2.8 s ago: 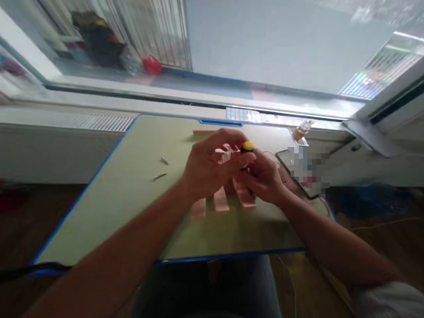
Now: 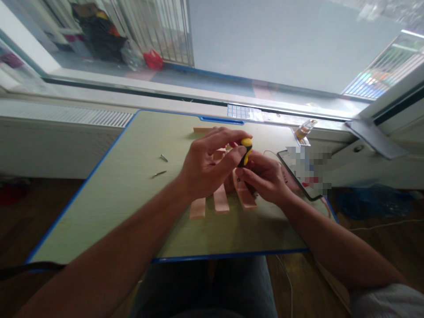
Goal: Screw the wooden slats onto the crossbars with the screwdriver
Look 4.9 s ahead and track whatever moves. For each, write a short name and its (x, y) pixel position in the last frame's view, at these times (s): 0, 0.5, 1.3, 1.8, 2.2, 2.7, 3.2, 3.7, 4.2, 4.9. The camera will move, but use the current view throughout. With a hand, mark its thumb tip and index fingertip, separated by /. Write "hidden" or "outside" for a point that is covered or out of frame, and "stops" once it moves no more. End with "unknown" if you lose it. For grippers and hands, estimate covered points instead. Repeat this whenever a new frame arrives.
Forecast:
yellow and black screwdriver: (244, 154) (250, 157) (241, 154) (233, 158) (237, 152) (240, 158) (244, 154) stops
left hand: (245, 151)/(253, 140) (249, 154)/(248, 145) (250, 157)/(247, 146) (257, 158)/(238, 149) (258, 157)/(236, 151) (250, 151)/(253, 145) (258, 159)/(238, 151) (244, 153)/(248, 148) (255, 159)/(242, 148) (237, 152)/(246, 147)
right hand: (236, 173)/(236, 167) (233, 174)/(246, 169) (236, 172)/(236, 173) (227, 178)/(243, 180) (229, 177)/(241, 176) (235, 174)/(238, 175) (232, 176)/(250, 176) (237, 173)/(236, 172) (233, 177)/(250, 175) (237, 173)/(237, 172)

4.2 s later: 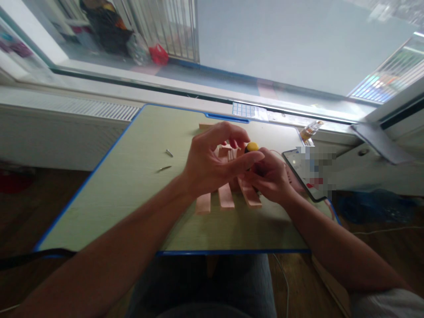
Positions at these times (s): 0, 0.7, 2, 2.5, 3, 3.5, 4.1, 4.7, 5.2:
left hand: (263, 157)/(250, 145) (244, 149)/(253, 145) (255, 155)/(259, 141) (251, 149)/(258, 145) (246, 148)/(260, 144) (269, 162)/(259, 150) (263, 163)/(265, 146) (256, 155)/(266, 147) (267, 165)/(256, 149)
right hand: (238, 175)/(255, 173) (244, 170)/(242, 170) (238, 174)/(254, 173) (240, 172)/(240, 166) (239, 174)/(243, 171) (241, 174)/(247, 168) (240, 173)/(251, 171) (244, 173)/(244, 170) (240, 176)/(253, 173)

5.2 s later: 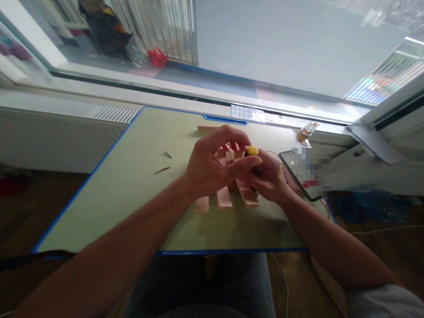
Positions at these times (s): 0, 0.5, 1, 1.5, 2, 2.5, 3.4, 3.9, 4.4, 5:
yellow and black screwdriver: (252, 154) (251, 153) (249, 156) (247, 154) (247, 155) (251, 156) (250, 155) (242, 155) (244, 153) (247, 157)
left hand: (263, 165)/(252, 150) (260, 163)/(256, 149) (247, 153)/(257, 149) (262, 163)/(253, 150) (252, 154)/(262, 147) (258, 160)/(253, 152) (256, 160)/(256, 148) (257, 161)/(255, 145) (263, 163)/(242, 150) (252, 157)/(257, 149)
right hand: (237, 176)/(251, 173) (237, 174)/(246, 170) (237, 173)/(240, 174) (236, 173)/(242, 170) (238, 176)/(244, 170) (238, 174)/(246, 171) (238, 173)/(242, 174) (236, 175)/(242, 175) (234, 176)/(243, 173) (238, 174)/(240, 171)

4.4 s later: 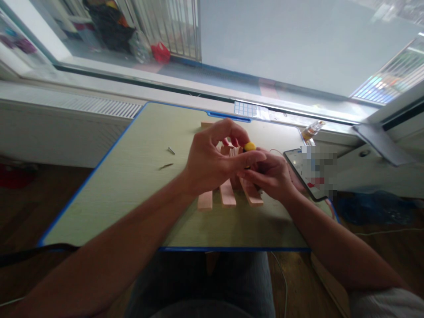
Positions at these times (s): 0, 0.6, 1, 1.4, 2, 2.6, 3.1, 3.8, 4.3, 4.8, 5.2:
yellow and black screwdriver: (249, 151) (252, 154) (253, 153) (254, 154) (255, 154) (258, 154) (256, 155) (255, 153) (258, 153) (260, 156) (255, 153)
left hand: (269, 161)/(247, 147) (258, 155)/(263, 147) (268, 164)/(256, 149) (259, 155)/(265, 147) (265, 160)/(263, 149) (272, 166)/(259, 150) (256, 154)/(267, 149) (253, 151)/(266, 146) (266, 159)/(263, 150) (272, 167)/(262, 150) (257, 153)/(263, 144)

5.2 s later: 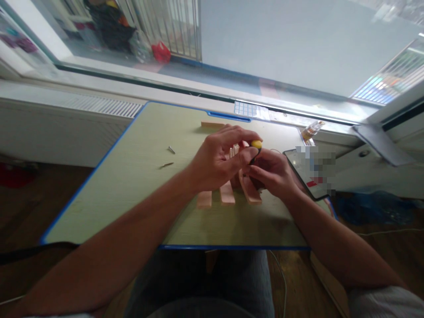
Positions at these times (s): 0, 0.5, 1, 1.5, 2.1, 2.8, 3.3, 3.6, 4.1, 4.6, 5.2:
left hand: (256, 152)/(263, 144) (267, 161)/(263, 148) (268, 165)/(267, 148) (261, 157)/(269, 145) (261, 156)/(266, 146) (268, 160)/(264, 143) (263, 155)/(277, 152) (274, 160)/(278, 153) (273, 156)/(261, 150) (271, 165)/(262, 156) (265, 152)/(250, 146)
right hand: (244, 169)/(250, 169) (245, 169)/(253, 166) (243, 171)/(255, 164) (245, 169)/(248, 167) (247, 169)/(249, 168) (244, 168)/(246, 166) (247, 168)/(253, 175) (251, 169)/(248, 167) (245, 168)/(246, 169) (241, 169)/(247, 168) (233, 163)/(241, 165)

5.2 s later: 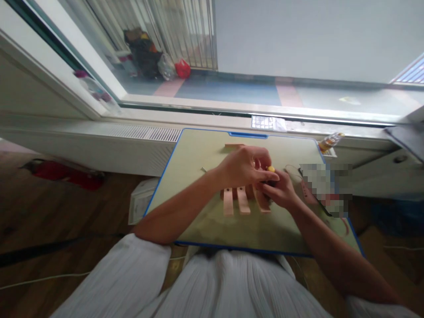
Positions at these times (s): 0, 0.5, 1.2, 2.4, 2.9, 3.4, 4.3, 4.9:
yellow and black screwdriver: (270, 172) (265, 174) (287, 173) (283, 184) stops
curved wooden slat: (238, 146) (238, 146) (244, 147) (285, 182) (287, 168) (275, 187) (269, 193) (269, 194)
left hand: (280, 179)/(268, 172) (269, 174)/(267, 172) (238, 144)/(236, 138) (267, 166)/(263, 168) (266, 170)/(261, 159) (240, 169)/(252, 163) (241, 171)/(255, 166) (240, 171)/(255, 167)
right hand: (254, 183)/(261, 184) (256, 184)/(258, 181) (280, 173)/(289, 184) (289, 193)/(293, 187) (308, 166)/(314, 171) (278, 168)/(275, 171) (269, 172)/(267, 171) (269, 173)/(266, 172)

